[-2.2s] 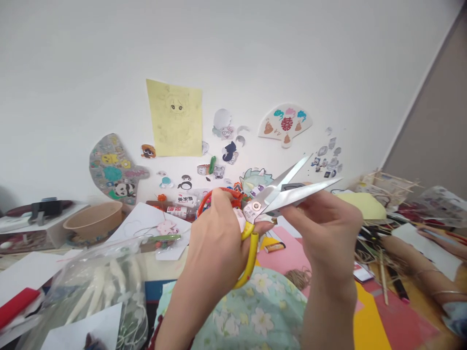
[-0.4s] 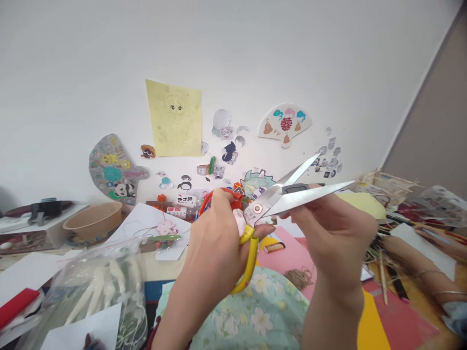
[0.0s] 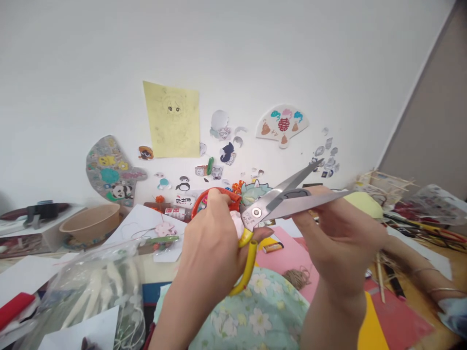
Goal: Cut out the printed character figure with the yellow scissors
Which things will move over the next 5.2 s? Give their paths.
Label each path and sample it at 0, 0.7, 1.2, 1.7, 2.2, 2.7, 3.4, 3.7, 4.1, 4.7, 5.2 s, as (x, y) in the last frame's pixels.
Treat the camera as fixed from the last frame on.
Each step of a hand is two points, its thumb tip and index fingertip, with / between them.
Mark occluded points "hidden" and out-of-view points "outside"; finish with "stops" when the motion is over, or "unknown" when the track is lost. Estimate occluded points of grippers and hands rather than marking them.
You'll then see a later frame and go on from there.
green-haired cartoon character paper cutout: (263, 199) (264, 202) (263, 203) (265, 204) (266, 205) (266, 203) (261, 203) (262, 201) (261, 198) (258, 192) (260, 189)
left hand: (270, 225)/(235, 208) (272, 229)/(239, 214) (270, 226)/(238, 214) (262, 223)/(238, 216) (259, 221)/(238, 215) (262, 222)/(235, 213) (260, 222)/(233, 214) (262, 221)/(234, 214) (261, 225)/(232, 212) (259, 222)/(228, 209) (261, 227)/(227, 213)
right hand: (291, 204)/(286, 209) (297, 205)/(291, 212) (300, 206)/(295, 218) (301, 204)/(299, 214) (297, 205)/(300, 222) (288, 205)/(286, 210) (289, 201)/(287, 198) (287, 201)/(284, 198) (285, 201)/(285, 203) (274, 206)/(274, 207) (276, 207)/(274, 211)

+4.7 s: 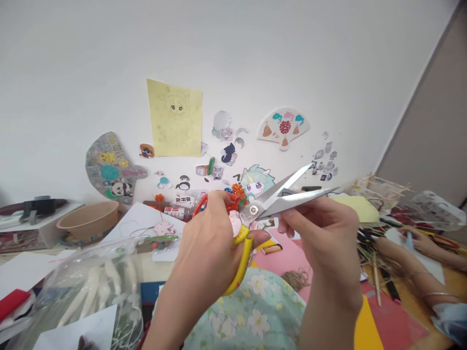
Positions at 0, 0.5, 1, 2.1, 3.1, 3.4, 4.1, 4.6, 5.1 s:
green-haired cartoon character paper cutout: (263, 193) (265, 190) (271, 188) (277, 181) (282, 175) (285, 173) (289, 172) (293, 172) (267, 183)
left hand: (263, 222)/(233, 209) (265, 227)/(231, 213) (266, 225)/(233, 212) (265, 224)/(234, 213) (267, 222)/(235, 216) (267, 222)/(236, 218) (266, 219)/(238, 222) (266, 222)/(239, 224) (259, 220)/(234, 223)

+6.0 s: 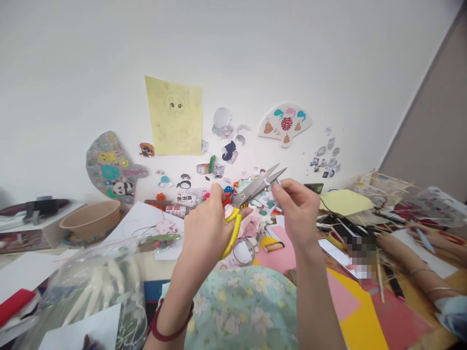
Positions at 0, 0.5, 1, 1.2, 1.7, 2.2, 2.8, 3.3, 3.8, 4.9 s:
scissors with yellow and red handles: (242, 197) (230, 196) (203, 184) (209, 183) (214, 184) (262, 199) (271, 205) (274, 208) stops
green-haired cartoon character paper cutout: (259, 193) (255, 194) (240, 208) (240, 203) (255, 190) (282, 185) (274, 187) (275, 184) (277, 183) (279, 182)
left hand: (242, 205)/(222, 207) (237, 203)/(216, 207) (226, 195)/(203, 196) (229, 199)/(205, 195) (243, 197)/(211, 195) (284, 222)/(246, 206) (275, 226)/(248, 206) (289, 226)/(252, 203) (281, 226)/(253, 205) (292, 229)/(254, 205)
right hand: (273, 184)/(275, 198) (265, 187)/(267, 198) (249, 197)/(253, 206) (248, 193)/(250, 198) (270, 182)/(272, 184) (307, 180)/(303, 194) (307, 191)/(298, 209) (304, 192)/(299, 214) (304, 194)/(295, 215) (305, 195)/(292, 219)

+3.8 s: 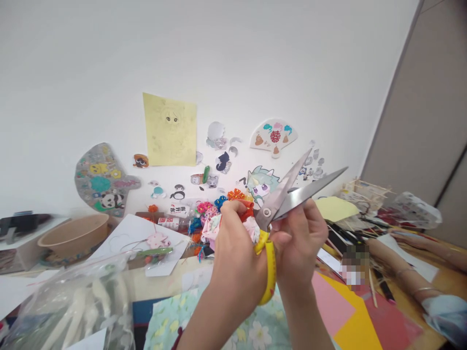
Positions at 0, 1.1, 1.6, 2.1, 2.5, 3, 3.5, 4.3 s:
left hand: (273, 230)/(247, 211) (282, 231)/(248, 211) (282, 232)/(247, 211) (281, 231)/(247, 212) (283, 230)/(247, 213) (283, 231)/(248, 213) (285, 231)/(249, 212) (281, 231)/(251, 215)

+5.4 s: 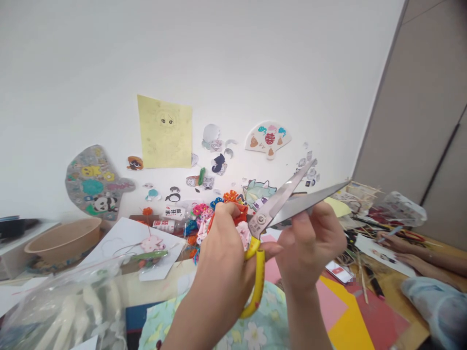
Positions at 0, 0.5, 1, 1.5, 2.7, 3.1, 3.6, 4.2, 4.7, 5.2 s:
scissors with yellow and red handles: (260, 220) (260, 221) (259, 223) (259, 224) (258, 228) (258, 230) (258, 232) (257, 230) stops
green-haired cartoon character paper cutout: (263, 198) (262, 198) (261, 200) (262, 202) (264, 211) (265, 214) (270, 219) (284, 224) (289, 219) (289, 221)
left hand: (258, 236)/(238, 216) (256, 237)/(236, 216) (256, 238)/(235, 215) (269, 239)/(237, 217) (266, 245)/(236, 225) (265, 243)/(236, 226) (261, 249)/(234, 234) (261, 241)/(236, 226) (252, 242)/(231, 221) (259, 241)/(234, 223)
right hand: (293, 203)/(290, 215) (292, 204)/(289, 215) (293, 208)/(294, 215) (295, 210)/(296, 214) (297, 212)/(301, 210) (298, 213)/(301, 214) (299, 216)/(302, 215) (289, 213)/(293, 209) (291, 212)/(291, 218) (290, 214)/(293, 215)

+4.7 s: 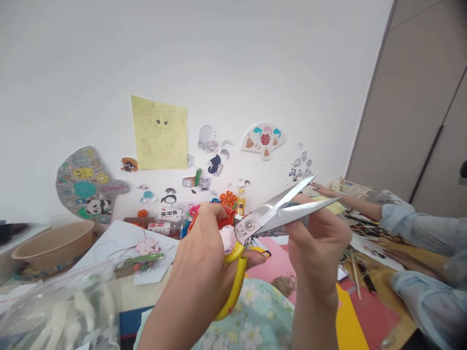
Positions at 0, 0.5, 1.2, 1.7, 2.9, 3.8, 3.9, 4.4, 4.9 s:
green-haired cartoon character paper cutout: (280, 218) (280, 220) (281, 223) (280, 228) (279, 234) (269, 225) stops
left hand: (245, 241)/(225, 221) (252, 241)/(227, 223) (256, 242)/(229, 227) (260, 243)/(231, 227) (244, 241)/(225, 230) (245, 235)/(220, 219) (242, 235)/(220, 219) (251, 239)/(221, 221) (246, 236)/(220, 219)
right hand: (282, 211)/(282, 217) (281, 213)/(283, 214) (280, 216)/(285, 216) (282, 217)/(289, 214) (291, 216)/(293, 214) (276, 216)/(279, 221) (275, 215)/(276, 220) (278, 214)/(274, 216) (282, 214)/(277, 226)

